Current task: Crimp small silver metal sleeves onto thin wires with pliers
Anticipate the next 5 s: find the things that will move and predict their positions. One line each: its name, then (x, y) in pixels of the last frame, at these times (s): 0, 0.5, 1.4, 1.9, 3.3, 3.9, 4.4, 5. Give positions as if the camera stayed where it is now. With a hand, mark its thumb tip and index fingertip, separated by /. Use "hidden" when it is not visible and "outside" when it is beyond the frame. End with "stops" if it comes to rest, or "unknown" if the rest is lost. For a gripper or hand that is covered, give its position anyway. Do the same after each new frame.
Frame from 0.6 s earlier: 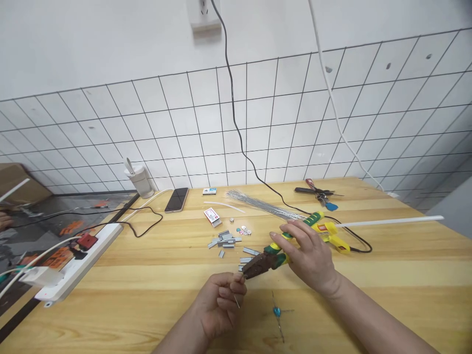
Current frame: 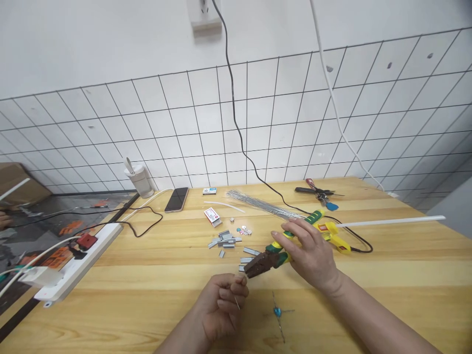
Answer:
pliers with yellow-green handles: (281, 249) (280, 251) (277, 251) (278, 251) (274, 254) stops
thin wire with small silver sleeve: (236, 292) (236, 293) (230, 277) (230, 277) (224, 277) (223, 276) (223, 277) (229, 275)
left hand: (240, 281)/(234, 279) (243, 280)/(237, 282) (241, 268)/(235, 276) (241, 270)/(237, 277) (240, 267)/(236, 276) stops
right hand: (298, 237)/(274, 235) (294, 238)/(274, 238) (303, 252)/(272, 233) (302, 244)/(273, 230) (297, 260)/(266, 230) (292, 265)/(261, 232) stops

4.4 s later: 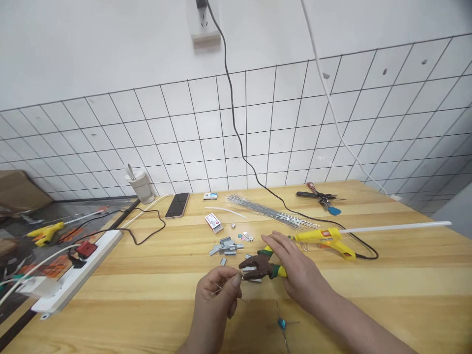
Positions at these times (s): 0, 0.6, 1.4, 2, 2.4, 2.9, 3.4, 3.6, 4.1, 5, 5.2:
pliers with yellow-green handles: (274, 264) (275, 263) (274, 265) (270, 269) (275, 259) (281, 256) (281, 259) (280, 258) (278, 259) (279, 259) (281, 255)
right hand: (297, 274)/(263, 239) (295, 271)/(264, 236) (292, 274)/(263, 244) (288, 285)/(258, 249) (295, 268)/(268, 234) (306, 259)/(276, 229) (308, 258)/(276, 230) (305, 255)/(276, 229) (305, 262)/(276, 233) (305, 259)/(277, 240) (307, 260)/(277, 233)

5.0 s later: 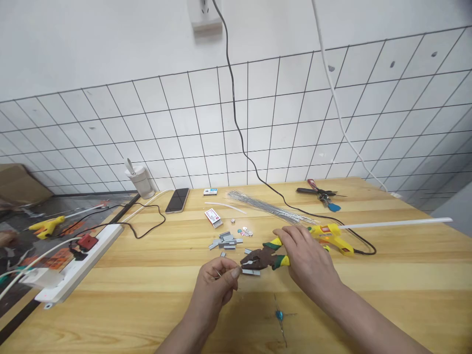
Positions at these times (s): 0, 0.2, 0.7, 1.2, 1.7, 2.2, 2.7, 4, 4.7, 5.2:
pliers with yellow-green handles: (277, 254) (280, 250) (280, 253) (281, 253) (281, 254) (282, 254) (281, 253) (289, 262) (283, 276) (280, 277)
thin wire with small silver sleeve: (227, 275) (231, 280) (234, 285) (234, 290) (238, 295) (238, 297) (237, 288) (235, 293) (247, 315) (244, 315)
left hand: (241, 267)/(237, 276) (238, 266)/(235, 274) (241, 275)/(238, 282) (241, 281)/(233, 283) (242, 283)/(236, 285) (244, 286)/(238, 286) (245, 271)/(241, 278) (246, 278)/(244, 284) (261, 304)/(255, 309) (259, 300)/(248, 304)
right hand: (303, 254)/(276, 235) (305, 255)/(276, 229) (303, 250)/(274, 225) (301, 242)/(277, 223) (300, 240)/(278, 225) (297, 239)/(279, 228) (300, 240)/(280, 230) (315, 271)/(280, 234) (300, 279)/(273, 249) (296, 280)/(271, 257)

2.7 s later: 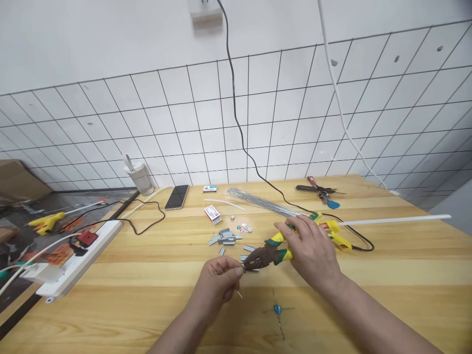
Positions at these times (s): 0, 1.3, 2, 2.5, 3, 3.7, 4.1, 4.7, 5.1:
pliers with yellow-green handles: (280, 249) (288, 258) (281, 271) (279, 272) (279, 268) (282, 261) stops
thin wire with small silver sleeve: (236, 283) (234, 288) (246, 309) (242, 309) (235, 296) (229, 294) (231, 293) (231, 290) (232, 288)
left hand: (244, 267)/(240, 273) (245, 273)/(243, 279) (260, 298)/(254, 303) (258, 295)/(247, 299) (242, 277)/(238, 284) (239, 271)/(235, 279) (241, 272)/(238, 277) (246, 271)/(243, 277) (245, 274)/(245, 278)
right hand: (299, 236)/(279, 226) (313, 267)/(279, 230) (299, 274)/(272, 245) (294, 275)/(270, 253) (301, 288)/(269, 251) (306, 273)/(277, 242) (308, 272)/(279, 240) (311, 271)/(280, 235) (313, 270)/(281, 235)

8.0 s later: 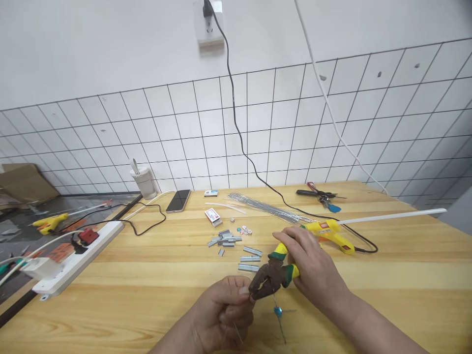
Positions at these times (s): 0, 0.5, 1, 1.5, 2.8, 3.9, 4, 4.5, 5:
pliers with yellow-green handles: (285, 264) (280, 269) (280, 266) (273, 267) (290, 256) stops
thin wire with small silver sleeve: (239, 308) (231, 283) (237, 290) (227, 280) (231, 285) (230, 290) (231, 292) (232, 298) (234, 297)
left hand: (246, 296)/(251, 300) (241, 282)/(242, 289) (247, 284)/(249, 291) (242, 263)/(241, 269) (249, 271)/(246, 279) (244, 273)/(243, 280) (247, 276)/(246, 283) (247, 283)/(248, 290) (246, 284)/(242, 291)
right hand: (304, 262)/(274, 238) (291, 263)/(269, 248) (293, 265)/(269, 248) (298, 279)/(273, 261) (319, 253)/(289, 234) (324, 251)/(289, 226) (324, 250)/(288, 227) (324, 247)/(289, 226) (321, 244)/(289, 226)

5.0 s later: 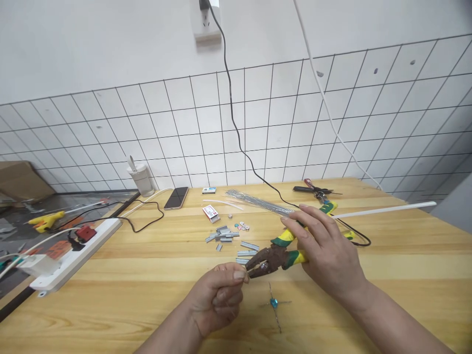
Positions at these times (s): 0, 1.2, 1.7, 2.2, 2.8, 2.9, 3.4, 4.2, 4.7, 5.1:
pliers with yellow-green handles: (288, 250) (285, 262) (286, 249) (288, 250) (287, 248) (287, 248) (287, 247) (290, 244) (286, 241) (291, 238)
thin wire with small silver sleeve: (230, 289) (228, 273) (229, 278) (231, 287) (228, 293) (227, 293) (228, 293) (233, 298) (237, 303) (228, 292)
left hand: (242, 276)/(238, 284) (244, 268)/(243, 279) (238, 267)/(238, 272) (240, 274)/(235, 282) (242, 275)/(233, 283) (242, 275)/(231, 284) (241, 275)/(233, 283) (243, 279)/(235, 288) (247, 285)/(243, 291) (241, 273)/(234, 284)
right hand: (315, 237)/(284, 221) (312, 262)/(283, 249) (311, 240)/(284, 220) (313, 236)/(285, 219) (312, 234)/(284, 218) (311, 234)/(284, 219) (308, 232)/(283, 221) (298, 228)/(287, 223) (293, 230)/(283, 225) (301, 234)/(281, 217)

